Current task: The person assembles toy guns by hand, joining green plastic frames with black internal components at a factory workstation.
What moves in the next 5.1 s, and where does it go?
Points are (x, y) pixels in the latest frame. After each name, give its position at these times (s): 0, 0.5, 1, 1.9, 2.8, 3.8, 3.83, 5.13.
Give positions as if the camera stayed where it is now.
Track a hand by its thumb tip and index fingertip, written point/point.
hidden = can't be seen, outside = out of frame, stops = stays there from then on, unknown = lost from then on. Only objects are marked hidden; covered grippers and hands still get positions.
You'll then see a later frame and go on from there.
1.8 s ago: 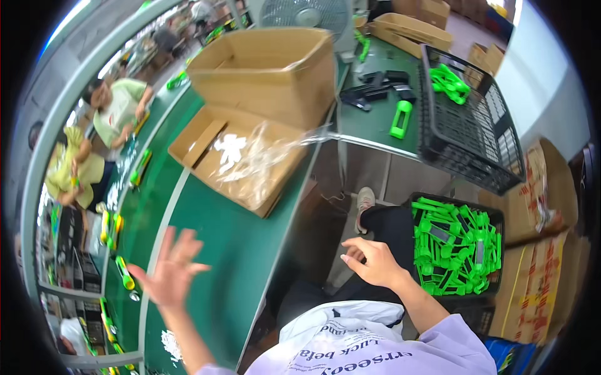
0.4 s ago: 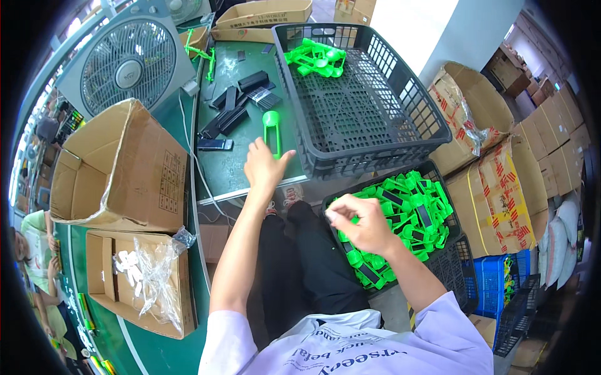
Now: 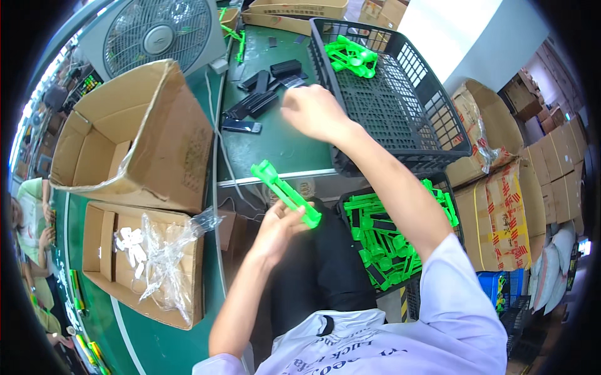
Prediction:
green plastic frame: (285, 193) (277, 209) (271, 203) (271, 212) (310, 221) (317, 218) (318, 218) (313, 222)
black rectangular panel: (241, 126) (227, 130) (263, 133) (296, 201) (320, 224) (324, 217) (325, 217) (316, 220)
left hand: (302, 205)/(305, 201) (299, 221)/(300, 219) (294, 214)/(294, 212) (289, 225)/(279, 196) (300, 223)/(302, 223) (302, 224)/(308, 219) (302, 224)/(308, 219) (298, 225)/(300, 224)
right hand: (284, 117)/(289, 114) (241, 135)/(244, 128) (264, 136)/(266, 126) (307, 202)/(306, 199) (329, 213)/(331, 200) (331, 211)/(340, 202) (331, 212)/(339, 202) (336, 211)/(343, 203)

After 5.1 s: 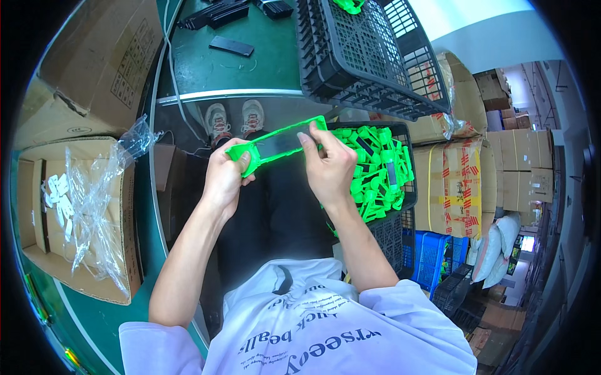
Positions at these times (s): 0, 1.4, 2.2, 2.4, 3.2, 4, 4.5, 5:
green plastic frame: (277, 146) (285, 162) (408, 172) (408, 172) hidden hidden hidden hidden
black rectangular panel: (280, 144) (290, 160) (406, 170) (406, 170) hidden hidden hidden hidden
green plastic frame: hidden hidden hidden hidden outside (205, 111) (200, 108) (226, 101)
black rectangular panel: (231, 47) (231, 47) (231, 47) (231, 47) (231, 47) (224, 47) (229, 46) (267, 45)
left hand: (256, 150)/(257, 149) (273, 163)/(264, 165) (290, 192)/(274, 150) (275, 180)/(265, 150) (254, 153)/(251, 138) (211, 126)/(226, 119) (200, 125)/(219, 113) (192, 112)/(227, 110)
right hand: (306, 136)/(316, 127) (306, 181)/(322, 148) (394, 194)/(408, 186) (431, 116)/(427, 119) outside (239, 52)/(240, 48) (239, 42)/(237, 33) (263, 31)/(239, 48)

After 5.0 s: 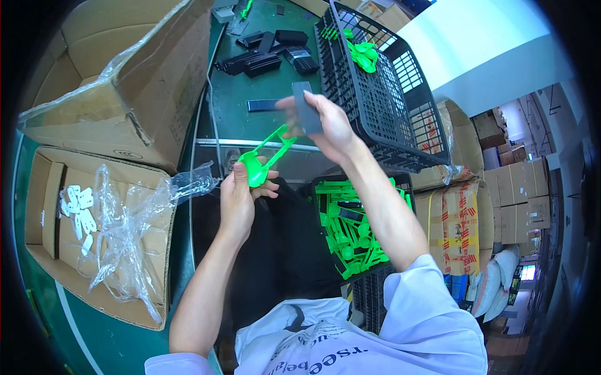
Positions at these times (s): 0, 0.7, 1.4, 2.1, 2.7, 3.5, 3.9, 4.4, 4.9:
green plastic frame: (267, 154) (282, 166) (285, 170) (287, 171) (288, 184) (287, 195) (293, 195) (303, 191) (302, 189)
black rectangular panel: (306, 108) (300, 164) (299, 166) (297, 174) (300, 183) (307, 197) (313, 194) (350, 200) (319, 194)
left hand: (238, 160)/(264, 161) (273, 182)/(275, 176) (273, 185)/(276, 180) (275, 189)/(281, 178) (277, 195)/(274, 195) (293, 200)/(286, 205) (294, 201)/(286, 203) (297, 195)/(300, 194) (294, 197)/(300, 198)
right hand: (304, 94)/(280, 106) (312, 159)/(316, 146) (311, 157)/(317, 147) (304, 171)/(314, 169) (315, 175)/(329, 166) (318, 190)/(335, 186) (337, 187)/(334, 181) (365, 185)/(368, 169) (330, 189)/(340, 180)

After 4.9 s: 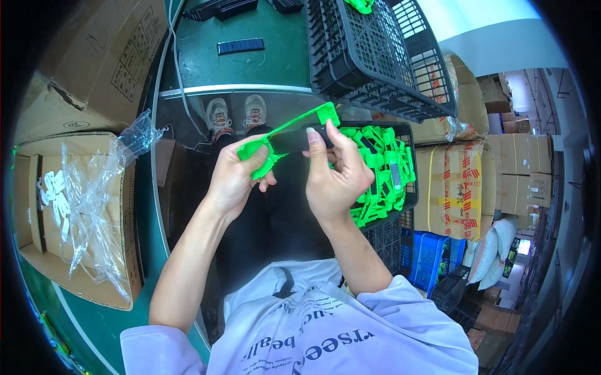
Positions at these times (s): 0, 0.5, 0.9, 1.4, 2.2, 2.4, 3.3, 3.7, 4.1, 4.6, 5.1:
green plastic frame: (288, 138) (283, 146) (284, 152) (277, 154) (334, 134) (334, 134) (334, 134) hidden hidden hidden hidden
black rectangular panel: (297, 140) (290, 143) (296, 151) (290, 151) hidden hidden hidden hidden hidden hidden hidden
green plastic frame: hidden hidden hidden hidden hidden hidden (357, 4) (247, 85) (224, 101) (228, 100) (231, 103)
left hand: (269, 144)/(278, 146) (266, 146)/(266, 151) (276, 151)/(275, 151) (274, 153)/(265, 156) (293, 177)/(274, 145) (286, 174)/(273, 152) (265, 161)/(265, 152) (255, 143)/(232, 113) (209, 124)/(223, 117) (215, 122)/(229, 118) (218, 124)/(232, 119)
right hand: (312, 133)/(325, 122) (316, 133)/(327, 123) (317, 147)/(325, 146) (311, 149)/(324, 150) (389, 172)/(395, 135) (392, 88)/(393, 89) (352, 1)/(357, 8) (231, 96)/(253, 113) (244, 54)/(243, 48) (249, 46)/(250, 43) (260, 61)/(264, 58)

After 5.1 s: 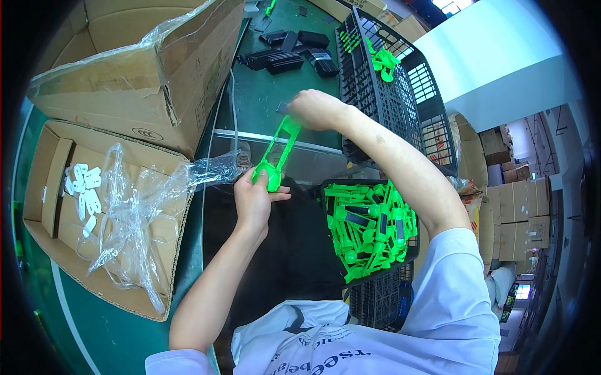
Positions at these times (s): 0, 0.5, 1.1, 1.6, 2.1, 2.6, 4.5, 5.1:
green plastic frame: (277, 153) (277, 152) (299, 147) (309, 149) (316, 141) (320, 154) (324, 162) (313, 159)
black rectangular panel: (286, 110) (289, 105) (318, 100) (336, 108) (332, 141) (330, 162) (328, 164) (316, 167)
left hand: (263, 169)/(275, 167) (268, 169)/(278, 167) (286, 162)/(293, 158) (297, 159)/(305, 157) (307, 150)/(310, 147) (314, 157)/(309, 160) (308, 170)/(311, 170) (301, 165)/(304, 160)
right hand: (300, 118)/(303, 116) (300, 113)/(293, 105) (319, 106)/(321, 89) (339, 90)/(333, 99) (328, 133)/(340, 118) (340, 148)/(344, 141) (350, 156)/(352, 150) (336, 167)/(337, 156)

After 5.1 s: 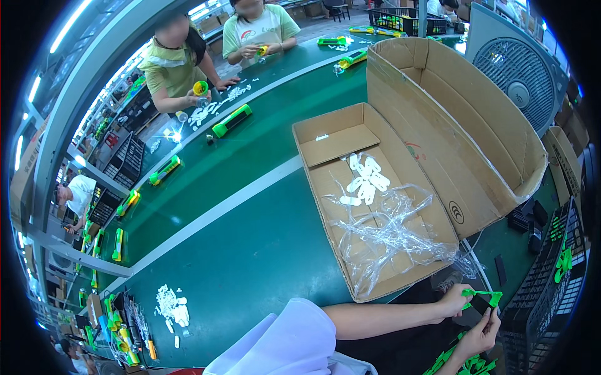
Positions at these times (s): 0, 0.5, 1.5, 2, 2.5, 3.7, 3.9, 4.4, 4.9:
green plastic frame: (482, 298) (485, 308) (482, 311) (483, 304) (487, 302) (491, 304) (492, 299) (491, 292) (486, 289)
black rectangular panel: (481, 304) (488, 314) (483, 313) (486, 306) (488, 315) stops
left hand: (471, 296)/(475, 295) (475, 306)/(477, 308) (474, 307)/(476, 306) (472, 298)/(470, 299) (476, 297)/(479, 297) (480, 308)/(481, 301) (480, 308)/(483, 298) (477, 306)/(482, 290) (479, 298)/(480, 292)
right hand: (489, 313)/(495, 307) (503, 317)/(507, 313) (496, 315)/(498, 312) (496, 311)/(500, 310) (494, 324)/(500, 321) (497, 320)/(500, 317) stops

